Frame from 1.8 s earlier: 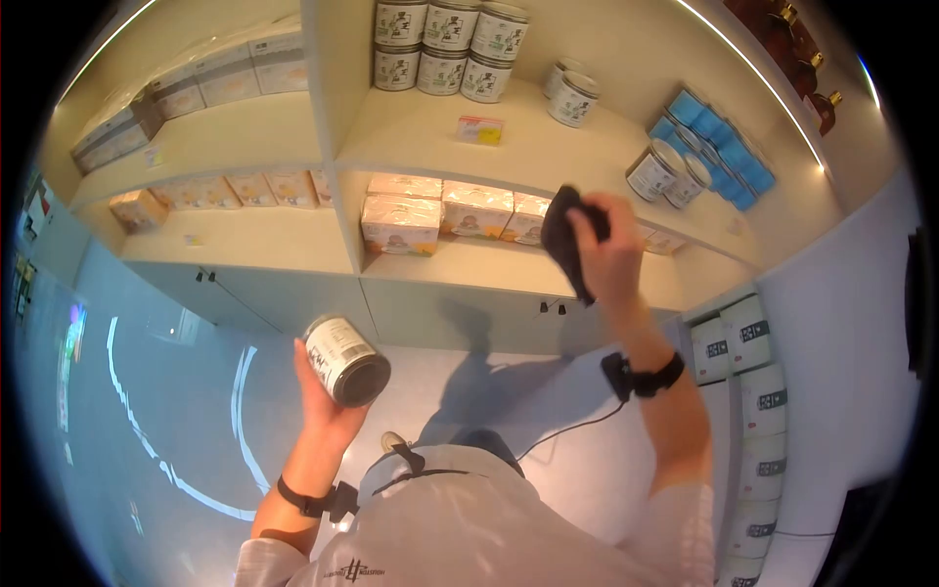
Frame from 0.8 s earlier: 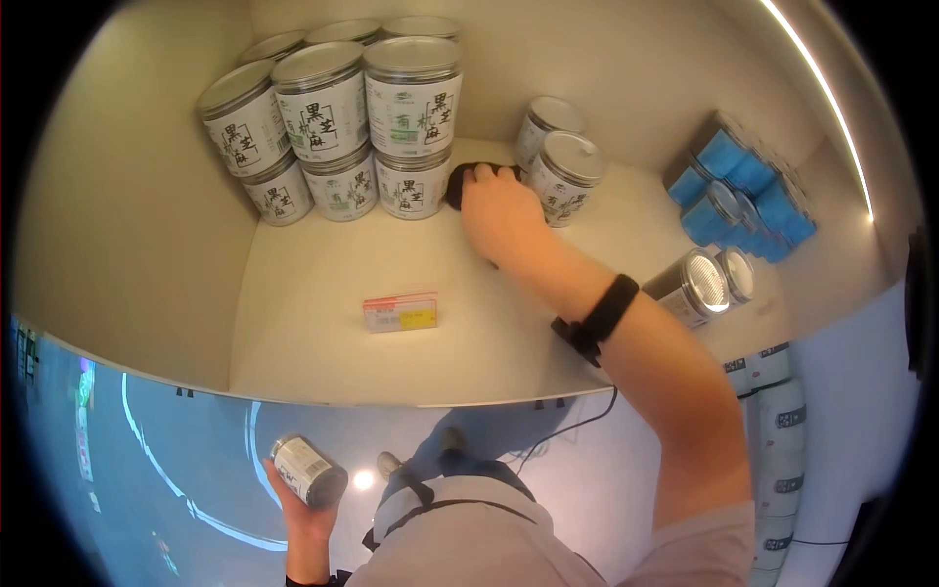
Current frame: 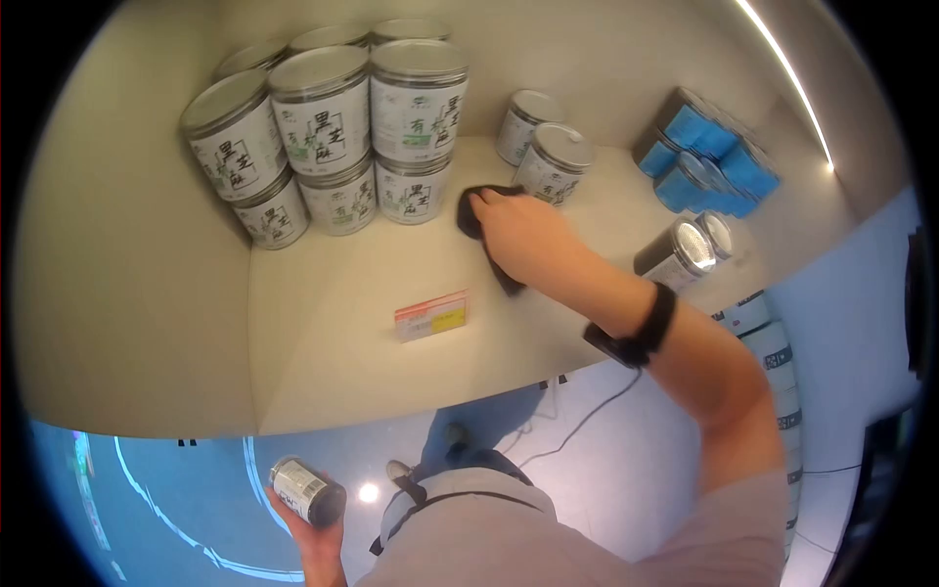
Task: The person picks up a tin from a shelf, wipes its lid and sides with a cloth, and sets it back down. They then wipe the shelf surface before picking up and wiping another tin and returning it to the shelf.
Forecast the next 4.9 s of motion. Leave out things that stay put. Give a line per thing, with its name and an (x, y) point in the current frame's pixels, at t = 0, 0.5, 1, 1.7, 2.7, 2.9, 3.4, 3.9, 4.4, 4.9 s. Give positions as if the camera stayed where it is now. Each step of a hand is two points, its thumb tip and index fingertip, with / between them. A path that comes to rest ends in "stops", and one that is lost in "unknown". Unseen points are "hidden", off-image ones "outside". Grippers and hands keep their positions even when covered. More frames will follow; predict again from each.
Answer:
black cloth: (478, 217) (473, 222) (465, 184) (469, 189) (463, 183) (478, 251) (462, 164) (511, 276) (581, 285) (571, 251)
white-label black sesame tin: (308, 492) (314, 487) (317, 496) (310, 497) (314, 506) (315, 502) (310, 522) (301, 507) (307, 505) (304, 525)
left hand: (268, 482)/(293, 463) (274, 476)/(298, 457) (274, 486)/(298, 466) (265, 488)/(291, 467) (269, 494)/(295, 473) (269, 493)/(296, 472) (266, 512)/(291, 488) (256, 499)/(280, 477) (253, 487)/(297, 468) (248, 511)/(290, 489)
right hand: (489, 215)/(485, 206) (492, 235)/(481, 206) (473, 182)/(475, 181) (476, 194)/(482, 193) (472, 182)/(465, 164) (495, 266)/(480, 237) (458, 162)/(459, 154) (520, 264)/(520, 252) (562, 231)/(577, 227) (547, 200)/(568, 199)

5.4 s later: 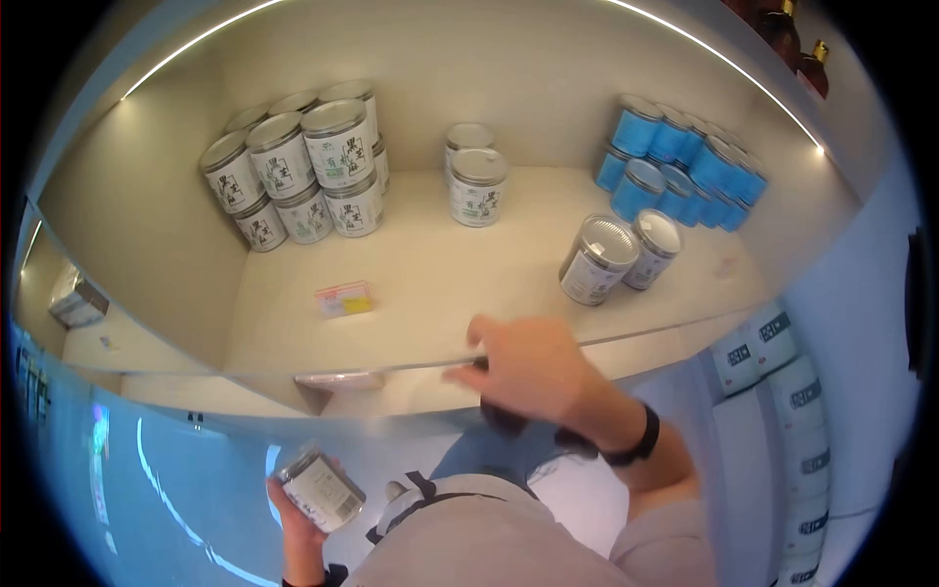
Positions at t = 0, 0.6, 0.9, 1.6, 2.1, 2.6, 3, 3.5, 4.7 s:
black cloth: (502, 414) (544, 449) (540, 443) (537, 419) (574, 389) (579, 369) (575, 365) (570, 368) (567, 366)
white-label black sesame tin: (321, 490) (494, 379) (501, 367) (507, 348) (436, 194) (421, 166) (426, 169) (426, 165) (433, 166)
left hand: (258, 473)/(312, 447) (494, 406)/(473, 323) (503, 397)/(451, 298) (499, 336)/(478, 252) (432, 178)/(417, 128) (417, 154)/(405, 138) (422, 157)/(409, 144) (422, 160)/(409, 139) (553, 170)/(535, 143)
right hand: (454, 373)/(481, 339) (514, 446)/(478, 388) (520, 429)/(483, 378) (532, 376)/(475, 367) (579, 343)/(527, 314) (587, 323)/(552, 301) (579, 320)/(550, 298) stops

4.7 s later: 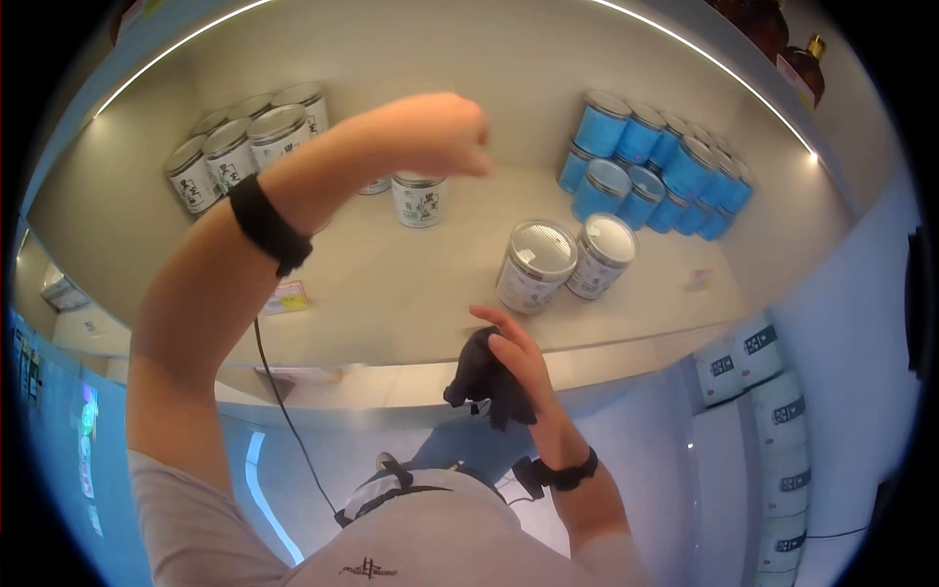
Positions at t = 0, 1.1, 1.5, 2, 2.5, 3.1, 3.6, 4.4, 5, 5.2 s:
black cloth: (487, 379) (486, 372) (490, 368) (488, 369) (483, 372) (479, 371) (476, 371) (475, 380) (464, 386) (467, 385)
white-label black sesame tin: (536, 266) (378, 105) (362, 118) stops
white-label black sesame tin: (602, 255) (602, 255) (602, 255) (602, 255) (602, 255) (602, 255) (602, 255) (581, 288) (362, 218) (352, 209)
left hand: (478, 173)/(468, 143) (380, 99)/(399, 50) (359, 108)/(380, 66) (367, 106)/(376, 68) (364, 105)/(372, 72) (360, 106)/(368, 73) (383, 102)/(391, 62) (597, 294)/(600, 242) (360, 218)/(374, 162) (350, 209)/(364, 156)
right hand: (494, 335)/(476, 306) (487, 323)/(464, 298) (494, 320)/(474, 294) (489, 322)/(474, 290) (486, 328)/(475, 294) (484, 329)/(472, 298) (480, 327)/(473, 293) (472, 337)/(469, 308) (460, 357)/(450, 324) (463, 356)/(454, 324)

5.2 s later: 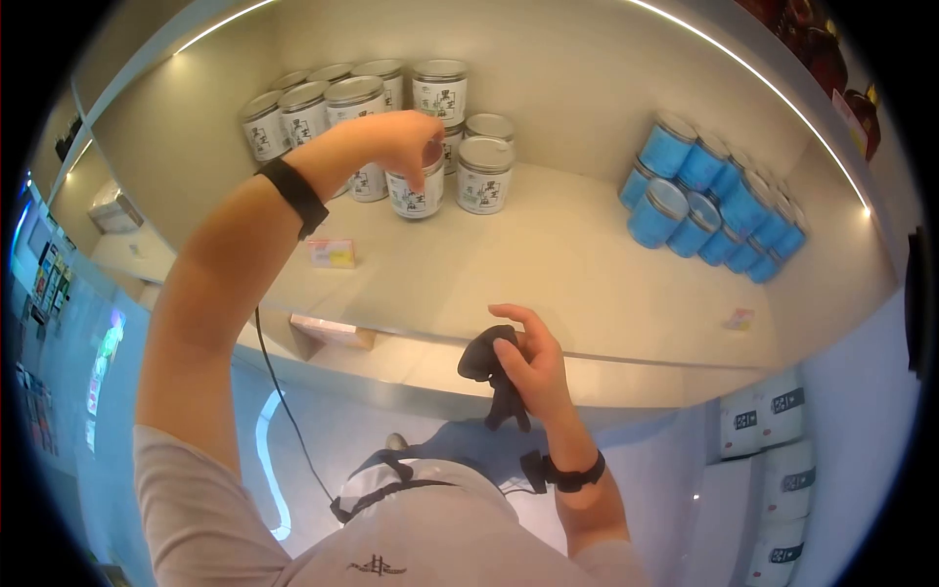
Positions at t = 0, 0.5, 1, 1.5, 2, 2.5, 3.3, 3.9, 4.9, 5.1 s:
black cloth: (493, 370) (492, 369) (491, 371) (489, 370) (488, 370) (491, 370) (282, 411) (270, 410) (575, 343) (541, 315)
left hand: (413, 181)/(435, 135) (418, 189)/(445, 141) (418, 175)/(415, 160) (419, 168)/(423, 156) (414, 170)/(428, 148) (367, 229)/(380, 180) (261, 404)/(267, 401) (241, 389)/(254, 396) (416, 164)/(435, 133) (429, 169)/(448, 147)
right hand: (496, 340)/(493, 308) (495, 343)/(494, 307) (495, 349)/(495, 312) (494, 347)/(493, 310) (493, 345)/(493, 309) (496, 346)/(494, 311) (284, 409)/(286, 385) (268, 400)/(262, 386) (563, 324)/(547, 324) (548, 277)/(530, 275)

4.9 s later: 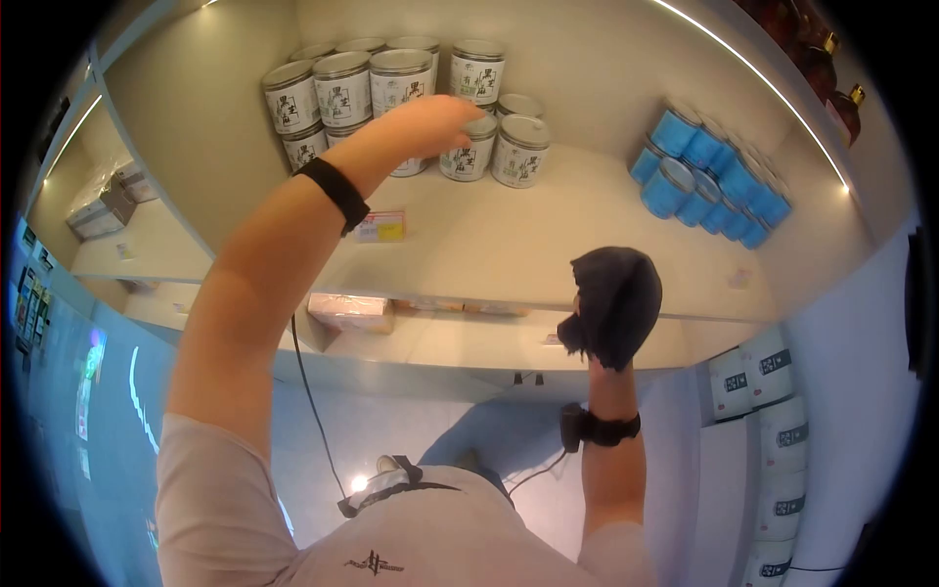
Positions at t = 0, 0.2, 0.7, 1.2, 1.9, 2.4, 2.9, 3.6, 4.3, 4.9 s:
black cloth: (613, 304) (605, 274) (599, 274) (596, 275) (594, 277) (595, 277) (595, 277) (592, 278) (570, 320) (409, 523)
white-label black sesame tin: (401, 81) (401, 81) (401, 81) (401, 81) (401, 81) (401, 81) (401, 81) (404, 85) (390, 419) (366, 545)
left hand: (465, 137)/(480, 108) (476, 143)/(491, 123) (479, 143)/(486, 123) (524, 144)/(529, 111) (526, 146)/(537, 130) (521, 149)/(536, 121) (462, 67)/(455, 37) (435, 72)/(399, 42) (411, 460)/(339, 343) (386, 583)/(324, 508)
right hand: (602, 287)/(585, 288) (611, 240)/(590, 240) (558, 263)/(581, 243) (565, 256)/(579, 245) (598, 238)/(572, 240) (599, 250)/(573, 244) (564, 256)/(575, 246) (605, 244)/(579, 244) (565, 282)/(531, 290) (382, 501)/(363, 505)

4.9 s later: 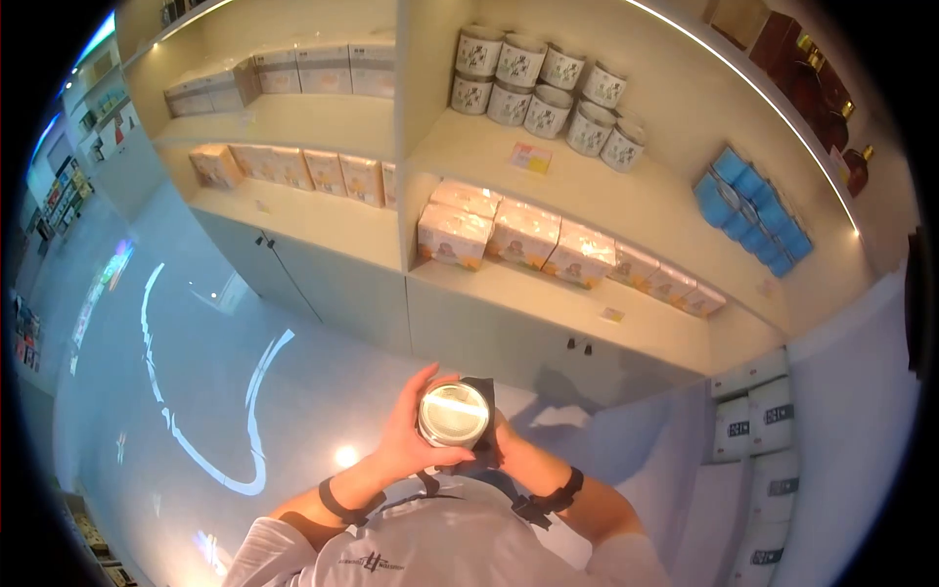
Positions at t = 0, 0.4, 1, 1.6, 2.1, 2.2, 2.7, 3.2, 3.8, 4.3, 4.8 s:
black cloth: (484, 418) (456, 487) (548, 567) (564, 574) (433, 539) (437, 514) (344, 502) (361, 487) (486, 427) (531, 396) (508, 374)
white-label black sesame tin: (453, 418) (411, 489) (516, 554) (536, 564) (434, 530) (407, 521) (356, 499) (360, 490) (435, 447) (482, 432) (474, 406)
left hand: (470, 459)/(433, 361) (412, 519)/(400, 447) (533, 541)/(537, 511) (550, 559)/(549, 523) (426, 523)/(434, 484) (376, 510)/(412, 481) (329, 481)/(367, 453) (314, 447)/(376, 462) (400, 396)/(455, 412) (437, 377)/(507, 396) (447, 357)/(461, 352)
right hand: (466, 389)/(439, 396) (449, 458)/(430, 460) (555, 557)/(558, 548) (570, 567)/(575, 558) (446, 529)/(441, 517) (433, 502)/(427, 489) (350, 503)/(348, 484) (363, 482)/(356, 460) (478, 418)/(469, 400) (537, 380)/(506, 374) (510, 353)/(501, 352)

